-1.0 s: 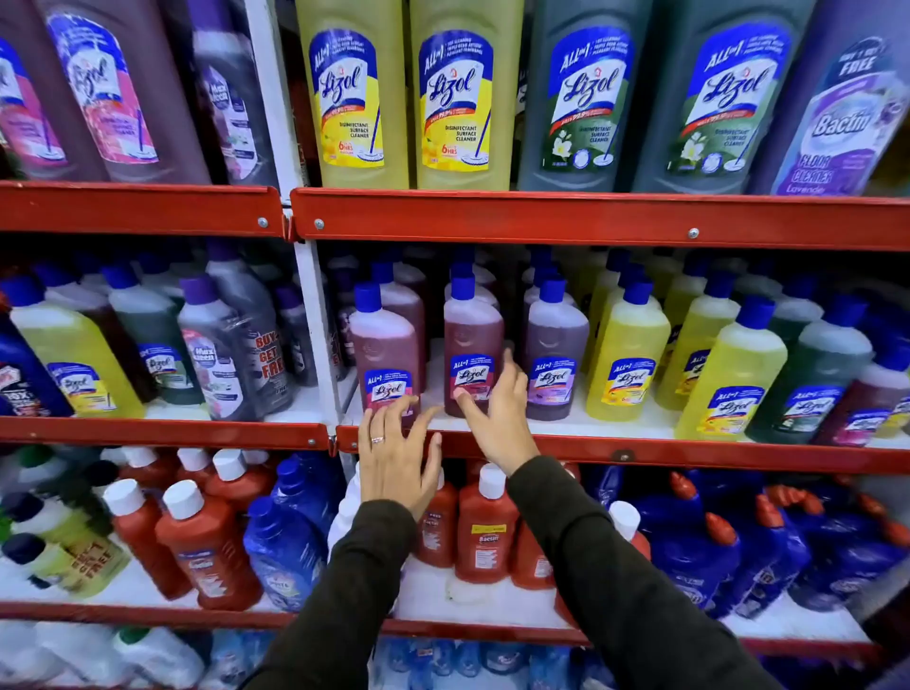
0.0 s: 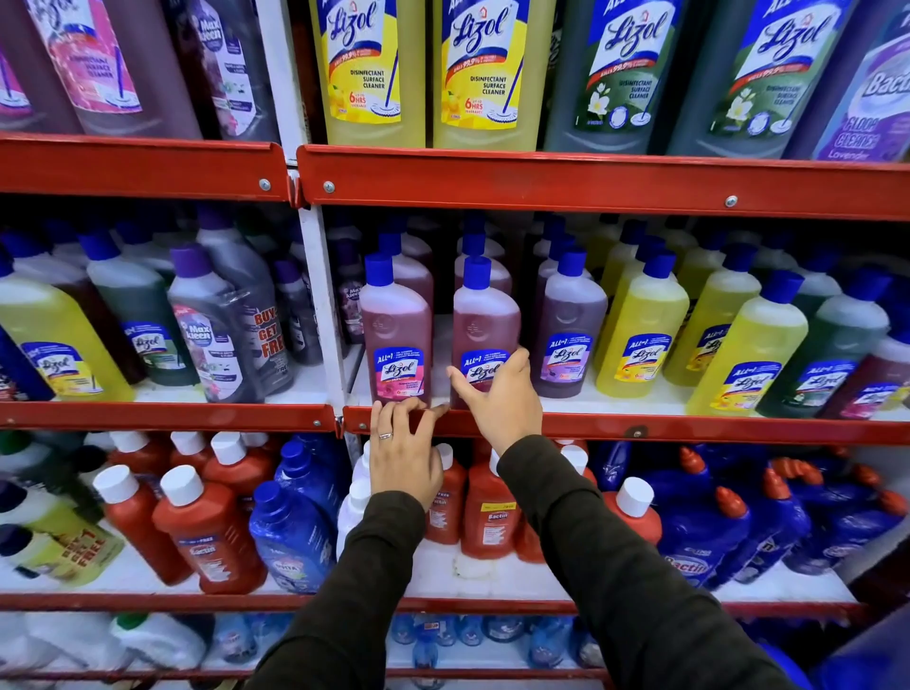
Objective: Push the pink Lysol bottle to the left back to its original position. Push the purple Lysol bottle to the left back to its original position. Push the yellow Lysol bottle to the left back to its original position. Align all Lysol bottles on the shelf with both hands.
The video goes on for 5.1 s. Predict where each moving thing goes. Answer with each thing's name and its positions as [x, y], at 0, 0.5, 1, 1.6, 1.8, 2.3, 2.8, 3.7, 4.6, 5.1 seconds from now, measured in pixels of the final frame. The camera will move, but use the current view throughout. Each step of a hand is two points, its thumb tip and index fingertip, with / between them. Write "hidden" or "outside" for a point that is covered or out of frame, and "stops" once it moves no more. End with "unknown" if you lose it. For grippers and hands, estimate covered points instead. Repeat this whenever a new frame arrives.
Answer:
yellow Lizol bottle with blue cap: [643, 329] [643, 329] [643, 329] [643, 329] [643, 329] [643, 329] [644, 326] [654, 342] stops
left hand: [429, 451]/[433, 413] [430, 447]/[427, 417] [431, 447]/[427, 417] [434, 446]/[428, 415] [437, 443]/[428, 414] [436, 441]/[428, 413] [436, 439]/[428, 412] [556, 416]/[562, 385] [673, 370]/[634, 341] [581, 365]/[538, 337]
right hand: [450, 369]/[504, 356] [499, 355]/[553, 336] [538, 359]/[593, 344] [528, 359]/[583, 350] [528, 369]/[582, 355] [602, 356]/[644, 341] [602, 361]/[671, 349] [671, 360]/[694, 351] [689, 376]/[693, 358] [604, 367]/[607, 342]

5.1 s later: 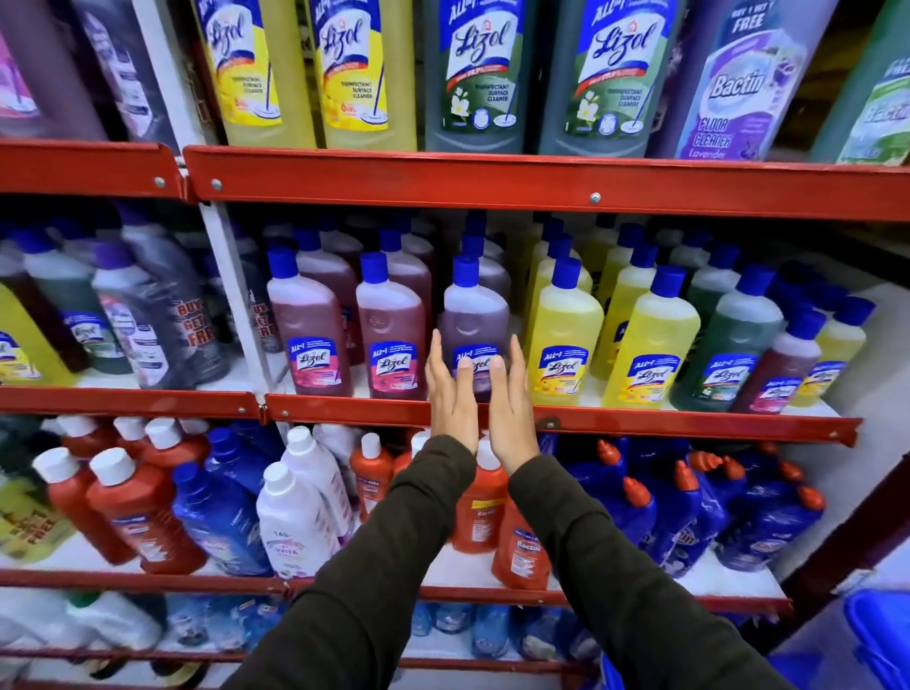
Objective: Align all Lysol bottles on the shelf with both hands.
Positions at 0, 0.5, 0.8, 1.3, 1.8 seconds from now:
left hand: [467, 355]/[440, 329] [469, 358]/[449, 330] [427, 376]/[423, 351] [373, 354]/[358, 327] [377, 358]/[361, 331]
right hand: [494, 358]/[508, 335] [500, 363]/[511, 340] [494, 369]/[498, 356] [406, 360]/[425, 343] [394, 363]/[422, 343]

